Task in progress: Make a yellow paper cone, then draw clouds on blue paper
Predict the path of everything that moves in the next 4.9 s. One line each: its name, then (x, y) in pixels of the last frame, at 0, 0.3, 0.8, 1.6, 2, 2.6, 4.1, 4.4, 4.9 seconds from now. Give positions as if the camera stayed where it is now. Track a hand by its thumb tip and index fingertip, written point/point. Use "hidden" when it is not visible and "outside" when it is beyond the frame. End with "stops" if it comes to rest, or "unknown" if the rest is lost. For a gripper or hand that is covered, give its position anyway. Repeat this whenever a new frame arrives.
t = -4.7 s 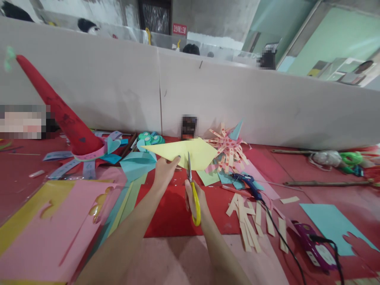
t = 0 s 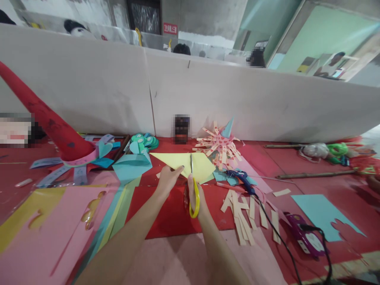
yellow paper sheet: (183, 164) (184, 164) (185, 165) (179, 163) (167, 155) (162, 172) (171, 181) (174, 185) (170, 182)
scissors with yellow and red handles: (193, 184) (194, 184) (195, 184) (195, 185) (199, 179) (193, 180) (189, 186) stops
left hand: (183, 166)/(183, 165) (184, 167)/(184, 166) (185, 168)/(185, 167) (184, 168)/(185, 168) (175, 160)/(175, 160) (170, 176)/(168, 175) (167, 175)/(173, 173) (173, 179)/(174, 178) (170, 177)/(169, 176)
right hand: (190, 176)/(186, 190) (190, 176)/(188, 190) (191, 177)/(187, 189) (188, 176)/(187, 186) (193, 174)/(195, 173) (199, 179)/(198, 176) (188, 181)/(182, 178) (188, 187)/(180, 178) (188, 179)/(185, 172)

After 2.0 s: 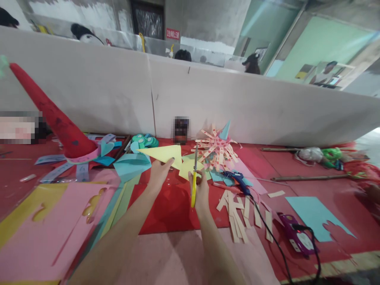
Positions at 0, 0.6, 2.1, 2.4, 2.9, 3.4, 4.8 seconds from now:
yellow paper sheet: (166, 154) (161, 171) (169, 179) (172, 183) (169, 180) (171, 182) (194, 170)
scissors with yellow and red handles: (195, 176) (190, 178) (185, 182) stops
left hand: (174, 159)/(173, 160) (168, 175)/(167, 174) (166, 174)/(172, 172) (171, 177)/(172, 177) (168, 176)/(168, 175) (161, 172)/(166, 171) (171, 178)/(179, 179)
right hand: (190, 173)/(193, 172) (196, 179)/(195, 176) (185, 180)/(179, 177) (185, 185)/(178, 176) (186, 177)/(182, 171) (181, 179)/(181, 176) (190, 174)/(190, 174)

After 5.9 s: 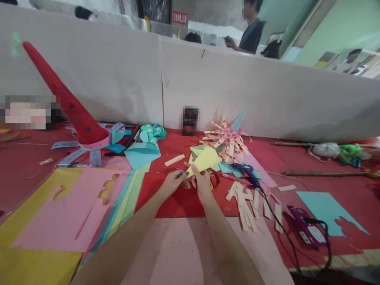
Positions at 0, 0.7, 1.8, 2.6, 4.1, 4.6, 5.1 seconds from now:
yellow paper sheet: (204, 160) (203, 162) (201, 164) (198, 165) (193, 169) (193, 169) (191, 165)
left hand: (189, 172)/(186, 179) (191, 174)/(190, 176) (190, 176)/(188, 180) (189, 173)/(187, 177) (187, 172)/(182, 177) (188, 172)/(185, 177) (194, 177)/(193, 171)
right hand: (192, 165)/(190, 164) (195, 165)/(192, 167) (193, 166)/(193, 167) (197, 164)/(198, 166) (199, 164)/(197, 166) (200, 165)/(199, 168) (203, 164)/(201, 168)

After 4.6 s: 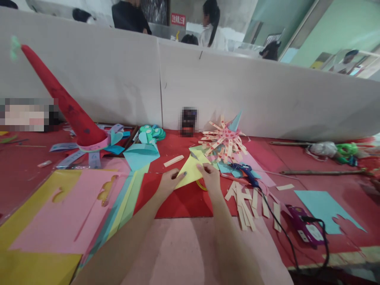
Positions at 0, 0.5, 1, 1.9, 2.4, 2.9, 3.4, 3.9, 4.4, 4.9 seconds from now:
yellow paper sheet: (192, 169) (190, 165) (180, 167) (195, 161) (190, 162) (190, 163) (189, 162) stops
left hand: (187, 172)/(184, 178) (193, 178)/(192, 171) (185, 170)/(183, 166) (188, 155)/(188, 153) (183, 156)/(182, 155) (184, 158)/(183, 157) (187, 160)/(185, 158) (186, 158)/(184, 156) (186, 155)/(185, 154) (187, 162)/(186, 159)
right hand: (199, 165)/(198, 168) (202, 164)/(200, 169) (194, 167)/(193, 171) (209, 162)/(207, 165) (203, 163)/(201, 168) (202, 163)/(201, 168) (201, 163)/(200, 168) (200, 163)/(200, 170) (198, 164)/(197, 169) (197, 164)/(195, 168)

